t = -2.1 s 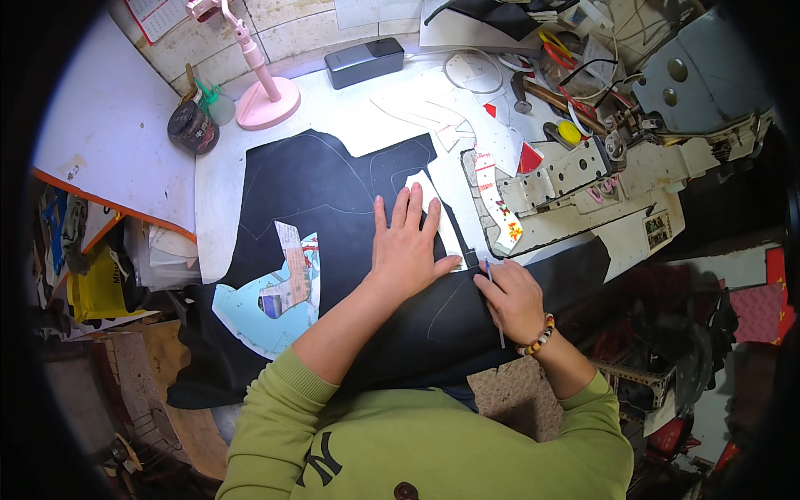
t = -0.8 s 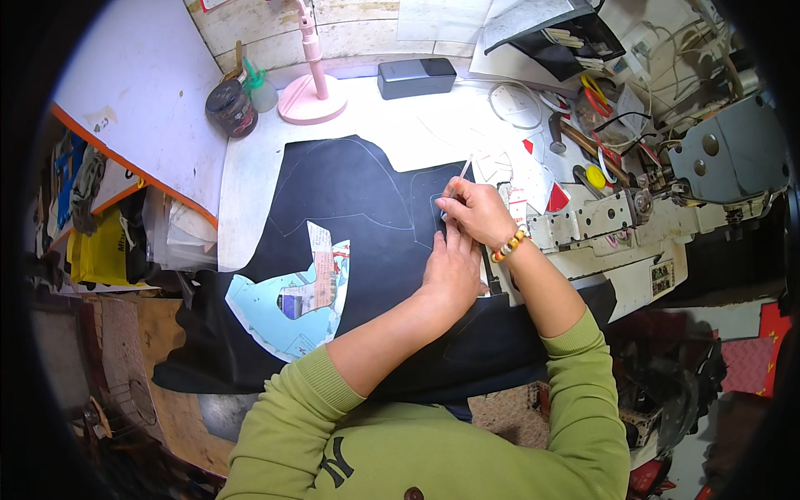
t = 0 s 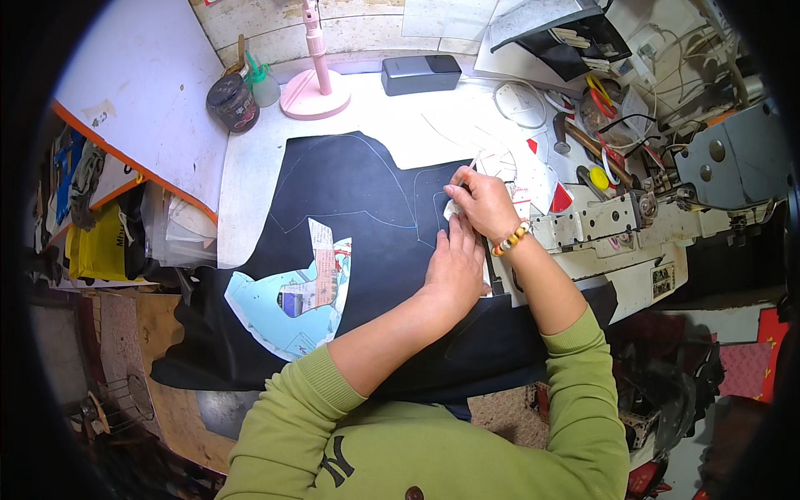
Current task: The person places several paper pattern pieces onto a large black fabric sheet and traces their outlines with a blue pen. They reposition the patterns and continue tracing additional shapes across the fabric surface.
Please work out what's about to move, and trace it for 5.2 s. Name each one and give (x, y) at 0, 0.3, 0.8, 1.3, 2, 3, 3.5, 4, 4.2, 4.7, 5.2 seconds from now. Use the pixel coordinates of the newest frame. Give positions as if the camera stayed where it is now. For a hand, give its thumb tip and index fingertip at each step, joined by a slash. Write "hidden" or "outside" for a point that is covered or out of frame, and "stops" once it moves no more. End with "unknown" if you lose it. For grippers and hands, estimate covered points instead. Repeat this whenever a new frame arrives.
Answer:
blue pen: (465, 177) (461, 185) (470, 183) (485, 179) (486, 183) (498, 238) (508, 286) (521, 274) (508, 227) (489, 230) (478, 223)
left hand: (483, 287)/(471, 230) (483, 287)/(471, 228) (481, 288)/(472, 225) (479, 287)/(472, 222) (479, 289)/(470, 220) (480, 287)/(468, 218) (481, 286)/(468, 216) (482, 287)/(470, 221) (482, 286)/(471, 223) (451, 209)/(470, 198) (456, 191)/(469, 192)
right hand: (446, 189)/(454, 190) (450, 184)/(457, 187) (456, 186)/(460, 189) (466, 182)/(469, 186) (468, 185)/(470, 187) (486, 236)/(488, 237) (497, 282)/(498, 283) (511, 264)/(507, 266) (499, 223)/(493, 223) (479, 228)/(476, 233) (456, 220)/(454, 214)

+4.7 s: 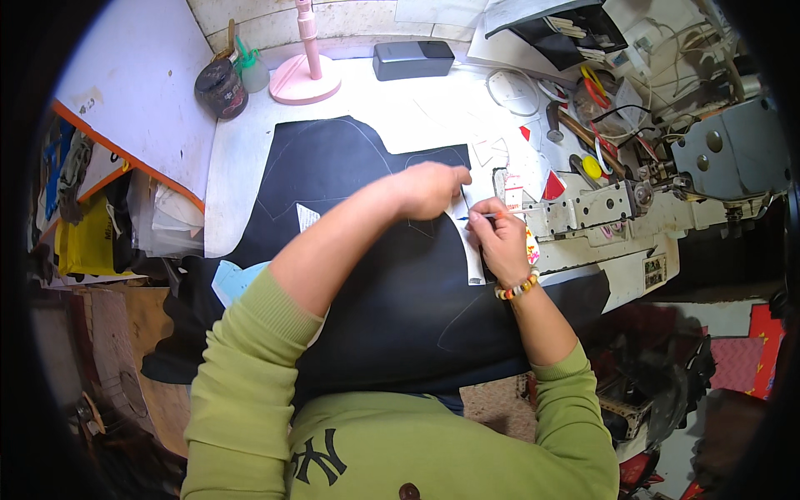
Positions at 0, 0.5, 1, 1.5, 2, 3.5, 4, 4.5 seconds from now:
blue pen: (481, 216) (470, 209) (466, 208) (469, 211) (480, 231) (470, 210) (485, 241) (495, 272)
left hand: (442, 195)/(461, 184) (448, 177)/(461, 179) (450, 178)/(461, 180) (447, 189)/(459, 193) (442, 203)/(462, 212) (446, 193)/(457, 197) (460, 212)/(464, 202) (466, 251)/(471, 207)
right hand: (471, 214)/(468, 219) (448, 206)/(445, 200) (448, 204)/(446, 199) (456, 209)/(455, 206) (471, 229)/(470, 231) (456, 207)/(454, 205) (476, 239)/(475, 242) (480, 270)/(479, 271)

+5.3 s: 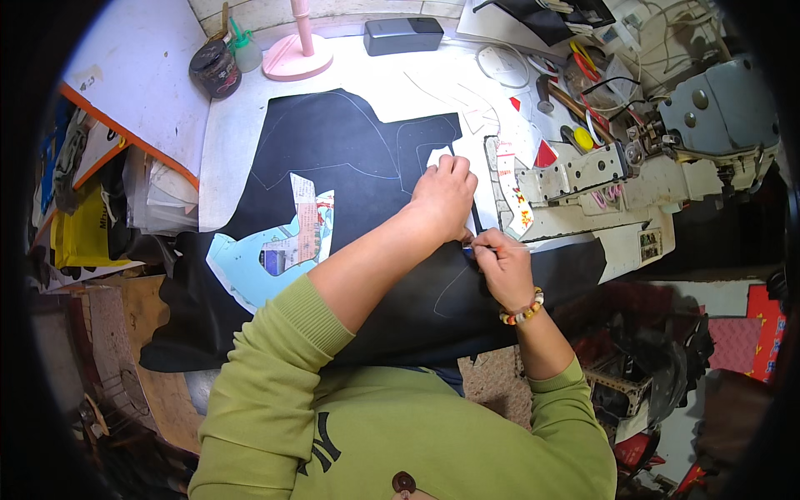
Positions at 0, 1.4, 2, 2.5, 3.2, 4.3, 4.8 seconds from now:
blue pen: (488, 246) (496, 242) (490, 176) (476, 218) (496, 209) (525, 232) (524, 225)
narrow white paper pattern: (459, 201) (459, 201) (459, 201) (454, 184) (477, 183) stops
left hand: (459, 234)/(461, 179) (464, 240)/(455, 178) (464, 243)/(453, 181) (450, 255)/(445, 200) (322, 307)/(292, 259) (314, 292)/(284, 243) unknown
right hand: (479, 246)/(478, 247) (491, 239)/(489, 241) (478, 177)/(472, 173) (464, 215)/(468, 198) (492, 204)/(493, 186) (516, 213)/(516, 206) (511, 215)/(512, 209)

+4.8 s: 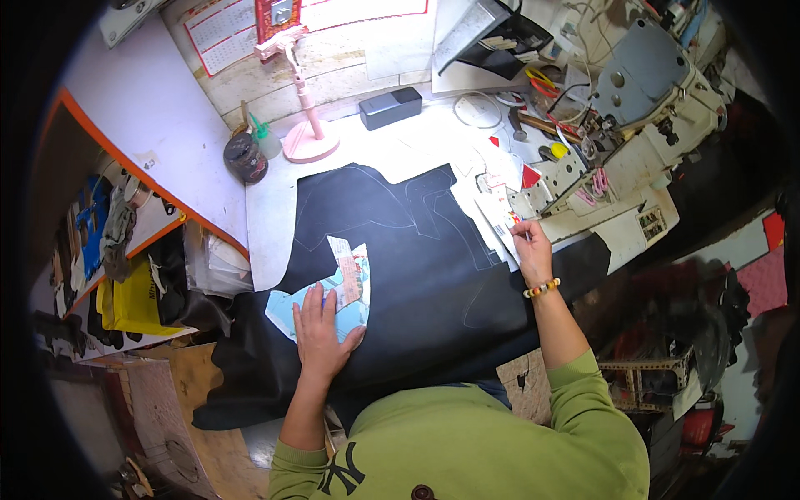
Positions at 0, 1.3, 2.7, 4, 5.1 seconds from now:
blue pen: (528, 240) (392, 307) (419, 323) (500, 284) (461, 323)
large light blue paper pattern: (328, 310) (328, 310) (329, 311) (401, 292) (364, 316)
curved printed paper pattern with blue patch: (346, 282) (351, 284) (505, 185) stops
right hand: (515, 235)/(514, 229) (380, 318)/(373, 288) (404, 332)/(401, 301) (482, 285)/(477, 250) (440, 337)/(439, 308)

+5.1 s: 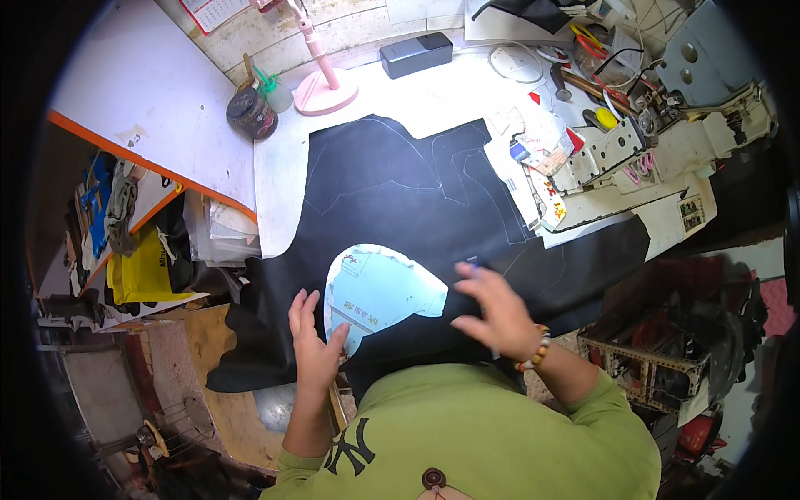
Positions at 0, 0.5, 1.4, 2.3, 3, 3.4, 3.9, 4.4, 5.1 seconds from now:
blue pen: (485, 304) (461, 293) (510, 289) (510, 255) (446, 269) (406, 269) (404, 276) (455, 268) (523, 256)
large light blue paper pattern: (378, 290) (408, 268) (438, 247) (434, 255) (373, 277) (335, 271) (334, 272) (414, 245) (426, 247)
left hand: (347, 324)/(318, 290) (376, 274)/(372, 243) (395, 233)/(396, 211) (454, 328)/(470, 304) (360, 307)/(374, 279) (326, 305)/(340, 274) (331, 304)/(342, 276) (452, 313)/(442, 255) (385, 248)/(386, 218)
right hand: (461, 317)/(463, 286) (451, 297)/(450, 269) (496, 285)/(501, 262) (490, 254)/(485, 234) (424, 275)/(415, 252) (391, 278)/(380, 254) (385, 285)/(379, 255) (446, 271)/(449, 245) (500, 254)/(502, 229)

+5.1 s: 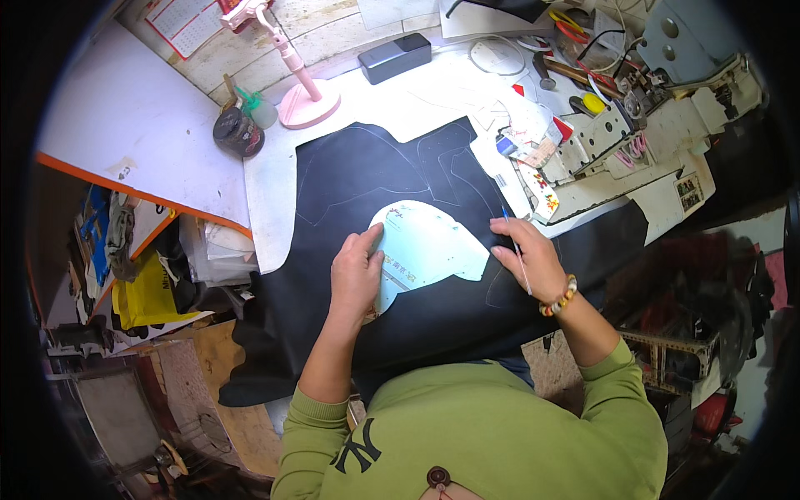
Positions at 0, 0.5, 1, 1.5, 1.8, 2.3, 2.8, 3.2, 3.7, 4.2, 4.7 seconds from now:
blue pen: (518, 251) (513, 285) (535, 291) (520, 291) stops
large light blue paper pattern: (420, 250) (431, 250) stops
left hand: (379, 255)/(378, 225) (391, 256)/(390, 227) (391, 256)/(391, 227) (392, 256)/(390, 228) (392, 257)/(391, 229) stops
right hand: (494, 252)/(494, 227) (498, 283)/(497, 262) (519, 272)/(517, 263) (508, 274)/(504, 266) stops

